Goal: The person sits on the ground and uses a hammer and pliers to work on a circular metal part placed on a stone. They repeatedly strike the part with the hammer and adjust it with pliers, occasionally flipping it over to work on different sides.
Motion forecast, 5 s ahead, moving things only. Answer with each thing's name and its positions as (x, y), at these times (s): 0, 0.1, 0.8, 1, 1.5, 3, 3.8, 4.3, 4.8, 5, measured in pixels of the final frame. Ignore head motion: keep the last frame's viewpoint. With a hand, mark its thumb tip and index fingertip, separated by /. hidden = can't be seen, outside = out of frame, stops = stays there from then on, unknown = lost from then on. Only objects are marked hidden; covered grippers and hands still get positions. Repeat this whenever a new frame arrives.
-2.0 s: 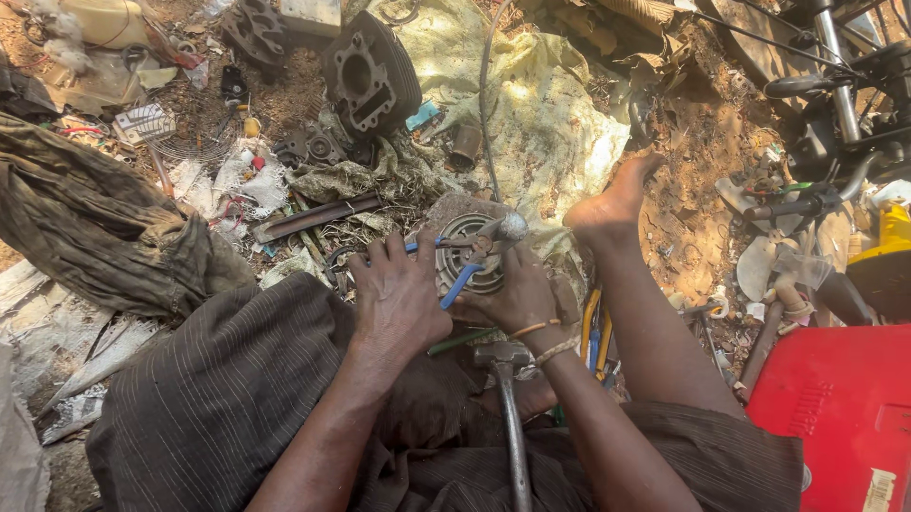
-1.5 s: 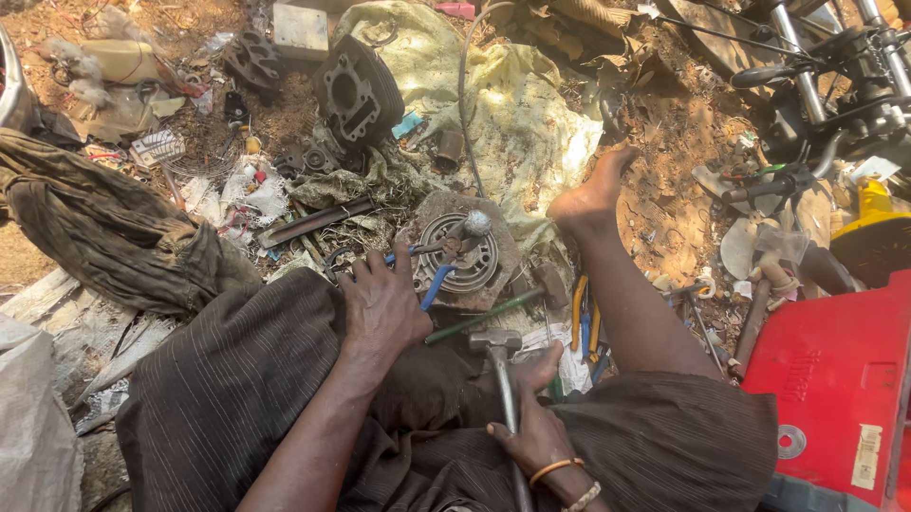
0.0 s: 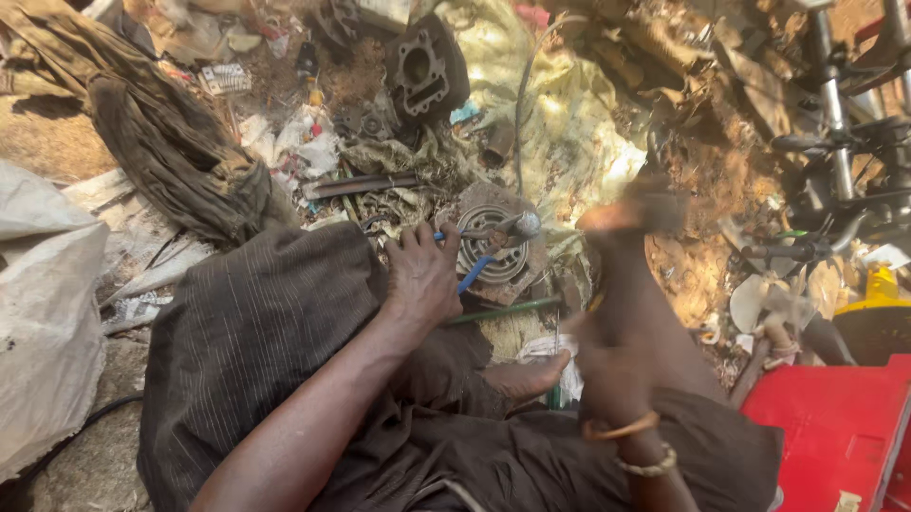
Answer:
blue-handled pliers: (470, 252) (458, 260) (481, 248) (476, 253) (483, 236) (474, 257) (472, 251) (484, 250) (485, 250) (480, 259)
steel-handled hammer: (629, 277) (665, 283) (597, 261) (837, 452) (576, 270) outside (849, 296) (607, 272) (680, 249) (642, 268)
left hand: (439, 291)/(436, 228) (441, 297)/(436, 224) (451, 286)/(453, 220) (447, 288)/(447, 227) (461, 267)/(448, 212) (443, 291)/(443, 234) (443, 283)/(444, 223) (456, 284)/(459, 220) (453, 276)/(453, 226) (459, 276)/(452, 225)
right hand: (591, 265)/(590, 264) (598, 335)/(605, 333) (557, 296)/(569, 284) (607, 206)/(615, 196) (572, 307)/(575, 318) (605, 328)/(608, 342) (689, 335)/(691, 350) (551, 329)/(558, 336) (595, 289)/(599, 285) (642, 199)/(633, 200)

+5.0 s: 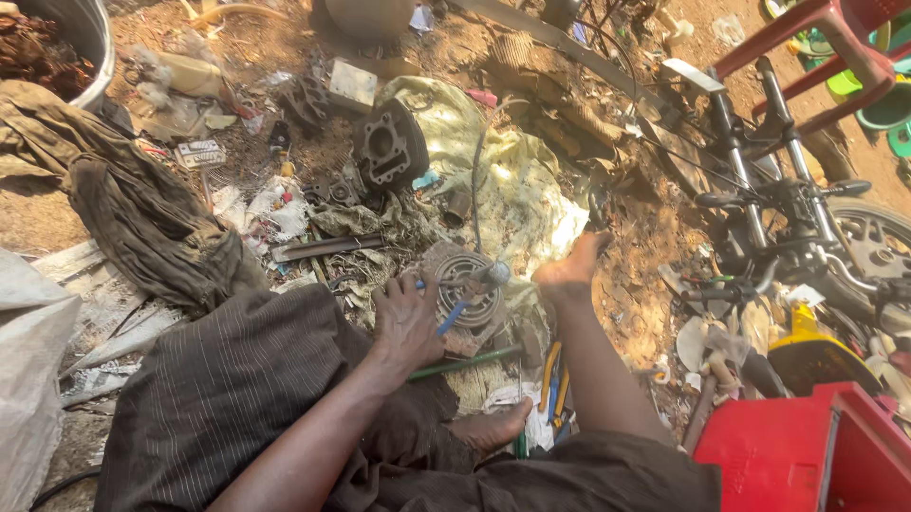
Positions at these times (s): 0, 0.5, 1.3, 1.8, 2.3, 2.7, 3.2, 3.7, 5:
blue-handled pliers: (448, 299) (448, 316) (448, 284) (445, 287) (446, 286) (427, 284) (350, 243) (346, 264) (346, 264)
steel-handled hammer: (599, 295) (541, 335) (644, 290) (580, 294) (549, 299) (536, 399) (480, 441) (485, 439) hidden
steel chisel: (492, 276) (497, 284) (491, 262) (488, 264) (488, 263) (462, 260) (382, 213) (364, 224) (364, 224)
broken ribbed metal piece: hidden hidden hidden hidden hidden hidden (393, 311) (399, 309) (444, 314)
left hand: (430, 316)/(420, 268) (446, 324)/(423, 278) (419, 317)/(420, 260) (417, 318)/(418, 264) (418, 318)/(415, 264) (411, 315)/(393, 265) (379, 293)/(322, 262) (408, 322)/(389, 285) (332, 300)/(323, 281)
right hand: (598, 230)/(592, 230) (581, 227)/(581, 226) (541, 344)/(545, 353) (521, 354)/(532, 361) (509, 358)/(519, 358) (499, 466)/(509, 475) (463, 482)/(491, 449) (475, 448)/(486, 425) (516, 97)/(493, 98)

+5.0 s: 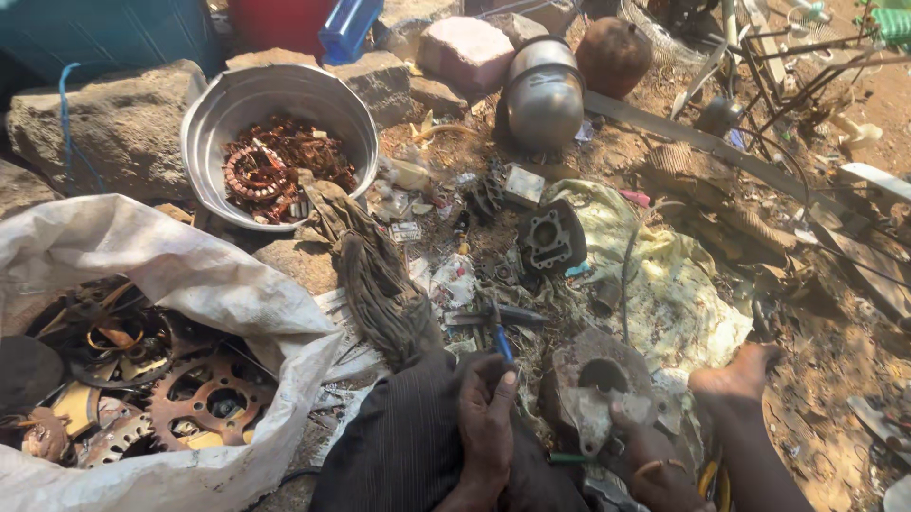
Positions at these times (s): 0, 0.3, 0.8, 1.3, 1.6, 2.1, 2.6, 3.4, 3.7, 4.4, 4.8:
green-handled hammer: (569, 458) (569, 458) (569, 458) (569, 458) (569, 458) (569, 458) (569, 458) (569, 458) (569, 458) (722, 473) (701, 481)
round ribbed metal part: (672, 398) (672, 398) (672, 398) (673, 398) (668, 408) (694, 405) (622, 473) (645, 453) (656, 450) (563, 409) (574, 427)
left hand: (511, 377)/(504, 360) (493, 373)/(494, 364) (541, 404)/(539, 399) (690, 395)/(681, 374) (687, 406)/(674, 376) (725, 426)/(714, 417) (652, 475)/(644, 466) (639, 472)/(635, 442) (648, 462)/(646, 432) (571, 394)/(549, 383) (582, 430)/(552, 382)
right hand: (689, 239)/(663, 235) (460, 176)/(465, 139) (725, 511)/(714, 509) (775, 483)/(769, 480) (756, 485)/(754, 482) (765, 478)/(779, 475) (670, 483)/(665, 469) (703, 485)/(714, 453) (707, 473)/(709, 448) (657, 489)/(669, 493) (665, 464)/(663, 477)

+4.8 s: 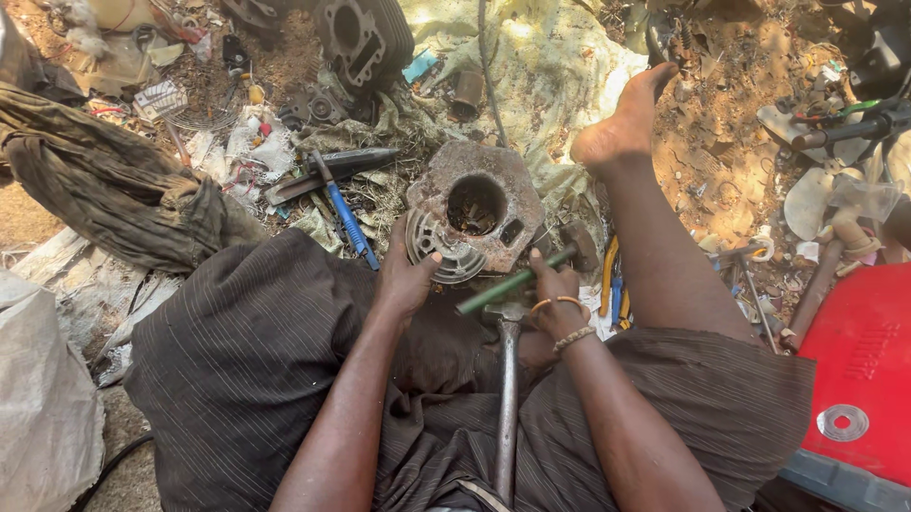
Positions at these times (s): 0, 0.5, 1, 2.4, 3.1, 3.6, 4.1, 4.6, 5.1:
green-handled hammer: (530, 273) (560, 268) (540, 232) (536, 235) (550, 308) (553, 322) (557, 308) (555, 266) (555, 266)
steel chisel: (356, 158) (356, 158) (356, 158) (356, 158) (354, 171) (324, 129) (317, 49) (381, 115) (441, 146)
round ribbed metal part: (441, 252) (439, 247) (439, 234) (473, 216) (473, 216) (473, 216) (473, 216) (487, 211) (473, 258)
left hand: (437, 256)/(398, 217) (422, 242)/(405, 238) (424, 235)/(411, 237) (420, 245)/(411, 237) (335, 182)/(335, 160) (328, 148)/(311, 143) (331, 82)/(326, 89) (402, 117)/(384, 111) (450, 147)/(455, 143)
right hand: (539, 251)/(540, 262) (540, 298)/(562, 260) (516, 280)/(532, 248) (539, 264)/(536, 264) (674, 74)/(624, 105) (676, 78)/(641, 101) (553, 203)/(570, 193) (483, 257)/(505, 228) (509, 261)/(518, 237)

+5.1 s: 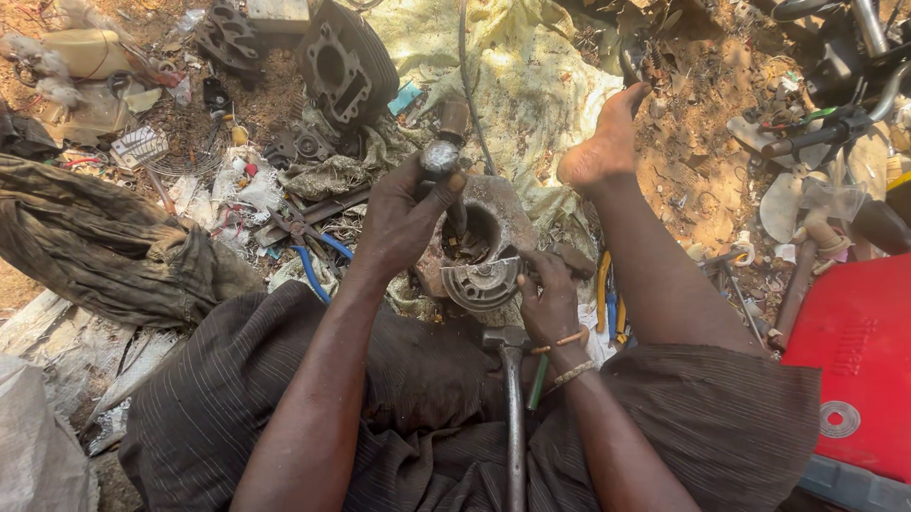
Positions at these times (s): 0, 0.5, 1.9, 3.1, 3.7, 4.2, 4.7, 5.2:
green-handled hammer: (555, 313) (555, 313) (566, 297) (555, 293) (624, 256) (610, 233) (654, 258) (548, 333)
steel chisel: (446, 178) (451, 182) (504, 220) (501, 230) (507, 244) (494, 232) (478, 217) (469, 209)
round ribbed metal part: (480, 282) (486, 275) (455, 284) stops
left hand: (457, 181)/(460, 174) (463, 176)/(461, 184) (539, 228)/(537, 225) (534, 245)/(535, 235) (529, 263)/(524, 256) (520, 250)/(523, 245) (511, 227)/(509, 217) (509, 213)/(514, 206)
right hand: (515, 281)/(521, 255) (456, 304)/(508, 234) (516, 403)/(538, 363) (551, 317)/(568, 305) (641, 312)/(654, 274) (639, 303)/(651, 260) (642, 314)/(643, 279) (550, 337)/(564, 331)

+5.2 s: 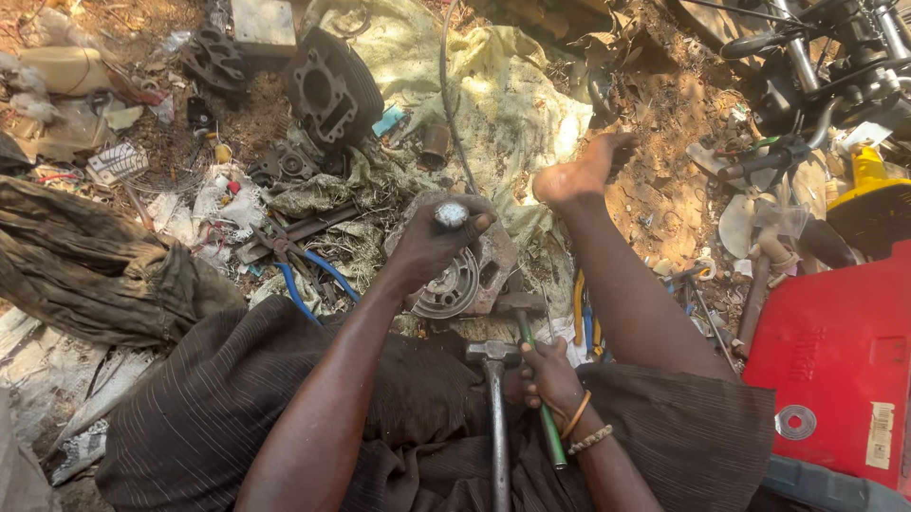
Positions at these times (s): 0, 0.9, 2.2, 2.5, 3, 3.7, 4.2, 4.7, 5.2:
green-handled hammer: (528, 341) (523, 340) (701, 210) (564, 304) (543, 312) (514, 316) (493, 321) (495, 319) (686, 373)
steel chisel: (451, 219) (470, 236) (466, 226) (475, 248) (466, 236) (469, 240) (469, 240) (473, 237) (481, 256)
left hand: (491, 224)/(495, 218) (503, 247)/(504, 235) (494, 243)/(492, 237) (502, 259)/(504, 254) (498, 250)/(494, 255) (497, 251)/(497, 249) (500, 251)/(497, 248) (498, 254)/(495, 249) (505, 272)/(495, 274)
right hand: (525, 347)/(538, 341) (519, 348)/(518, 352) (650, 294)/(657, 246) (558, 335)/(562, 311) (534, 340)/(539, 316) (506, 349)/(515, 322) (492, 358)/(504, 331) (491, 357)/(504, 328) (651, 309)/(650, 300)

